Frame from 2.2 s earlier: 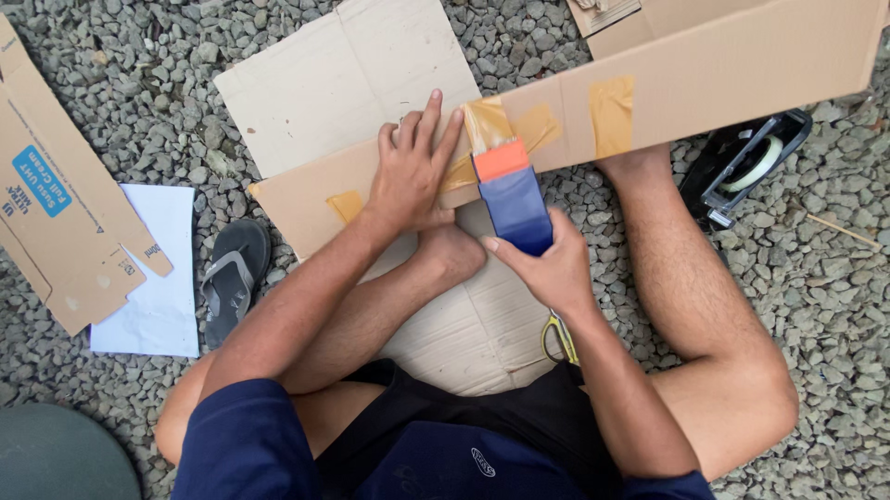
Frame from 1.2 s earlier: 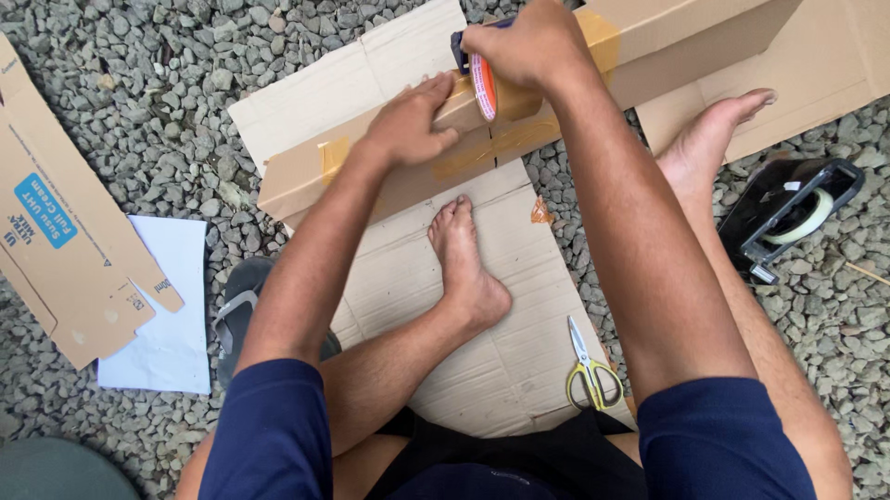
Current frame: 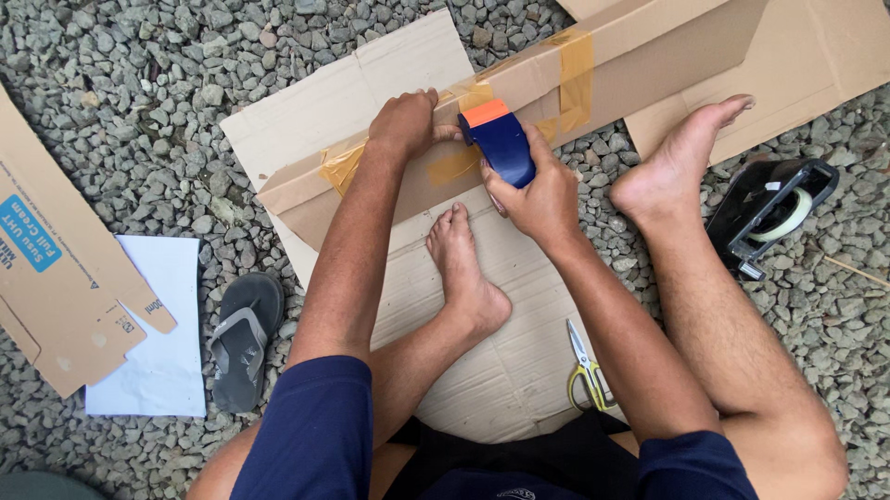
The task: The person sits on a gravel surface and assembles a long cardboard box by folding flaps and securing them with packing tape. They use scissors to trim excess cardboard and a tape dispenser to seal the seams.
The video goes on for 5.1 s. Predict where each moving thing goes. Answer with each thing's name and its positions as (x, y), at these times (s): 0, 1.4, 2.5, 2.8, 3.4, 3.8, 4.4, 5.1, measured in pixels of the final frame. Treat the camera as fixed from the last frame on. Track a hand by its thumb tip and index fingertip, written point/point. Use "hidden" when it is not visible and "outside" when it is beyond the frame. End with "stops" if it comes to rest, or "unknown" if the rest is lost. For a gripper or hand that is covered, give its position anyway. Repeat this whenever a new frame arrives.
long taped cardboard box: (528, 103) (537, 114) (535, 115) (534, 114) (532, 102) (524, 77) (523, 80) (526, 62)
blue and orange handheld tape dispenser: (498, 142) (505, 174) (497, 180) (498, 179) (495, 155) (490, 121) (493, 131) (491, 113)
left hand: (463, 143)/(430, 105) (520, 104)/(545, 67) (459, 152)/(474, 105) (460, 158)/(486, 113) (432, 125)/(428, 72) (446, 185)/(427, 70) (450, 197)/(429, 76) (441, 186)/(441, 64)
right hand: (483, 167)/(517, 121) (494, 204)/(531, 154) (487, 208)/(522, 159) (487, 208)/(521, 160) (480, 182)/(512, 141) (474, 135)/(512, 101) (479, 153)/(515, 115) (477, 136)/(513, 93)

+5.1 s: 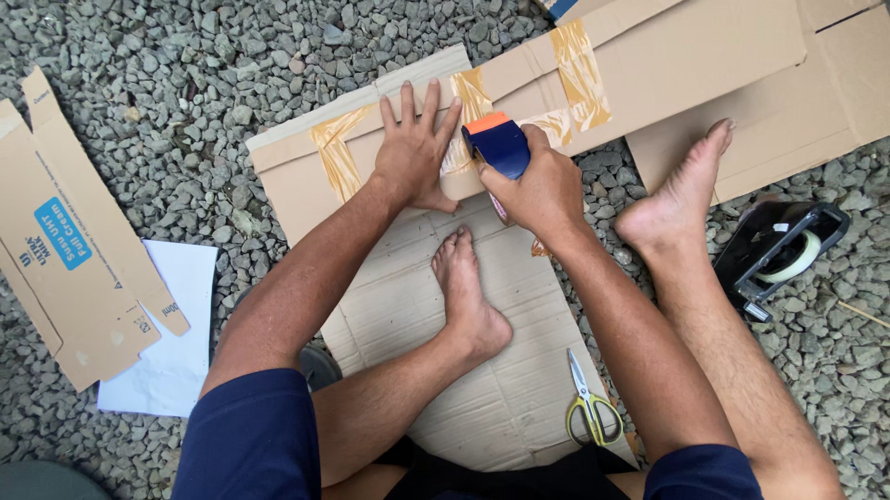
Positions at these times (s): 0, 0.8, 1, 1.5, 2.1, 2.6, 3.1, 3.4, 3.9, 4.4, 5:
long taped cardboard box: (535, 100) (571, 144) (569, 145) (558, 169) (553, 157) (557, 177) (553, 174) (552, 165) (559, 178) (560, 170) (556, 177)
blue and orange handheld tape dispenser: (498, 147) (500, 181) (499, 180) (531, 220) (524, 221) (516, 185) (509, 179) (531, 229) (552, 286) (575, 298) (585, 347)
left hand: (449, 213)/(454, 99) (472, 227)/(467, 170) (474, 226)/(465, 171) (473, 220)/(461, 175) (476, 204)/(456, 177) (469, 195)/(451, 181) (479, 290)/(459, 179) (478, 269)/(460, 173) (517, 222)/(452, 125) (508, 195)/(461, 158) (498, 216)/(473, 180)
right hand: (483, 168)/(520, 130) (473, 148)/(512, 141) (470, 140)/(513, 134) (504, 177)/(553, 169) (512, 238)/(547, 192) (505, 195)/(542, 150) (498, 189)/(530, 147) (522, 245)/(553, 198) (543, 299)/(568, 260) (550, 315)/(583, 283) (570, 227)/(527, 207)

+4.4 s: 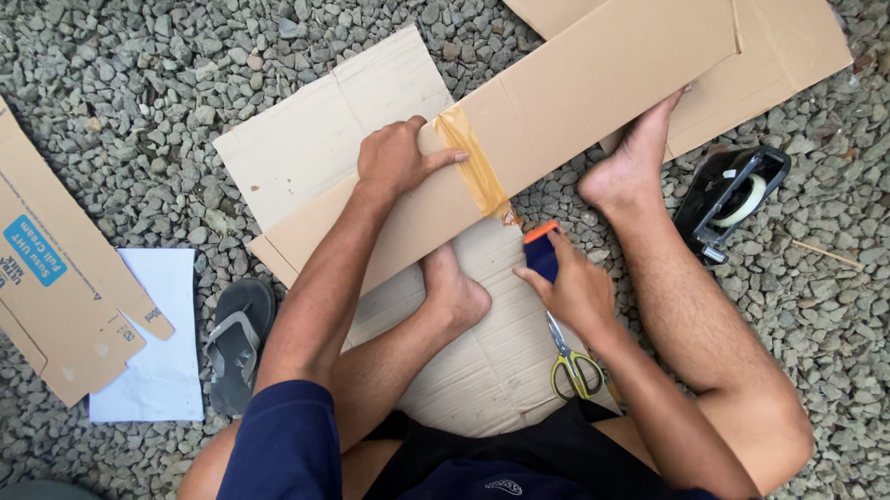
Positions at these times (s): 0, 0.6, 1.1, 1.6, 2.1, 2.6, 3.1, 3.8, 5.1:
long taped cardboard box: (517, 133) (514, 140) (573, 181) (726, 237) (641, 274) (640, 404) (633, 385) (620, 359) (592, 375)
blue and orange handheld tape dispenser: (542, 253) (554, 295) (554, 295) hidden hidden hidden hidden hidden hidden
left hand: (470, 161)/(423, 132) (461, 180)/(435, 150) (521, 332)/(485, 252) (578, 268)/(580, 235) (518, 326)/(512, 286) (518, 416)/(510, 303) (533, 325)/(539, 312) (499, 333)/(526, 309) (548, 449)/(480, 302)
right hand: (523, 274)/(552, 241) (533, 187)/(491, 174) (544, 180)/(508, 154) (680, 260)/(594, 194) outside/(775, 241) outside outside/(871, 250) outside/(865, 227) (545, 479)/(747, 471)

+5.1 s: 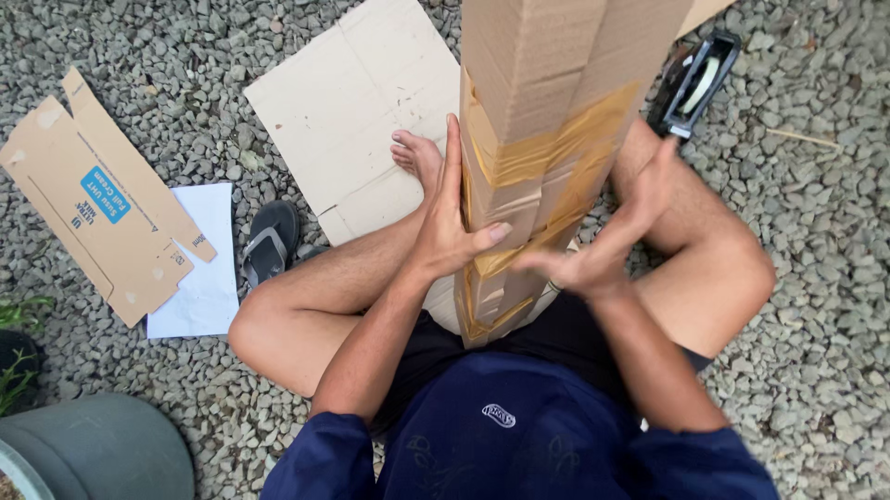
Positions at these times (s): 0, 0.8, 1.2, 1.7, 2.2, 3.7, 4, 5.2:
long taped cardboard box: (542, 164) (530, 172) (529, 171) (529, 172) (524, 169) (531, 162) (547, 155) (556, 152)
left hand: (510, 231)/(448, 120) (492, 234)/(427, 130) (493, 232)/(427, 128) (491, 233)/(426, 133) (488, 229)/(425, 129) (516, 224)/(442, 117) (531, 233)/(457, 109) (485, 216)/(489, 184)
right hand: (511, 261)/(653, 173) (525, 232)/(595, 165) (515, 242)/(586, 156) (484, 261)/(613, 174) (520, 235)/(586, 168) (478, 266)/(509, 255) (489, 256)/(511, 251) (598, 170)/(595, 145)

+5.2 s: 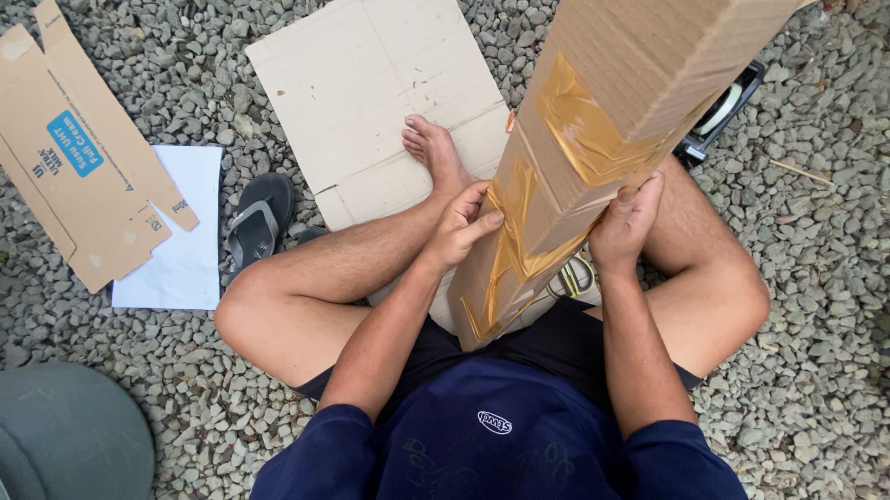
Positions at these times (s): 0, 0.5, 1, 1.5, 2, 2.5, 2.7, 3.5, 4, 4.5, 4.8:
long taped cardboard box: (584, 164) (589, 158) (576, 162) (572, 151) (544, 153) (521, 148) (502, 148) (475, 137) (442, 121) (431, 114) (420, 105)
blue and orange handheld tape dispenser: hidden hidden hidden hidden hidden (563, 217) (563, 217) (563, 217) (552, 188) (572, 179) (548, 178)
left hand: (502, 220)/(506, 187) (504, 218)/(499, 174) (484, 316)/(460, 215) (499, 243)/(472, 166) (473, 178)/(453, 133) (438, 179)/(414, 132) (475, 244)/(432, 172) (430, 200)/(395, 140) (400, 183)/(362, 131) (396, 193)/(335, 134) (398, 209)/(349, 164)
right hand: (630, 188)/(624, 161) (634, 180)/(628, 156) (620, 188)/(613, 165) (621, 204)/(591, 198) (573, 263)/(572, 249) (567, 185)/(561, 110) (547, 172)/(559, 119) (583, 166)/(589, 161) (515, 201)/(540, 199) (536, 207)/(551, 183) (514, 210)/(527, 179)

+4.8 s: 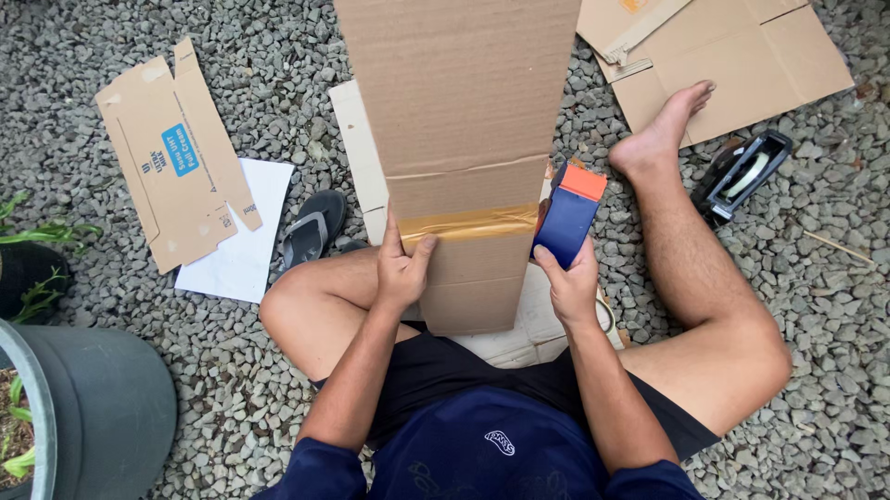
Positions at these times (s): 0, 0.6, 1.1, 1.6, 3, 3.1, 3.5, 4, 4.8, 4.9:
long taped cardboard box: (466, 146) (520, 165) (562, 208) (579, 220) (632, 252) stops
blue and orange handheld tape dispenser: (569, 214) (624, 243) (706, 305) (697, 424) (595, 409) (599, 408) (609, 415) (600, 418) (594, 396) (599, 359)
left hand: (434, 233)/(399, 190) (481, 257)/(459, 214) (506, 288)/(490, 239) (519, 285)/(505, 235) (567, 400)/(569, 378) (562, 397)/(571, 378) (562, 431)/(594, 393) (562, 414)/(579, 399) (605, 303)/(598, 291) (607, 254)/(611, 232)
right hand: (539, 248)/(555, 222) (579, 263)/(602, 234) (643, 304)/(674, 286) (639, 435)/(667, 402) (545, 422)/(586, 410) (547, 421)/(590, 412) (554, 423)/(602, 419) (546, 434)/(591, 419) (540, 417)/(584, 397) (545, 391)/(582, 367)

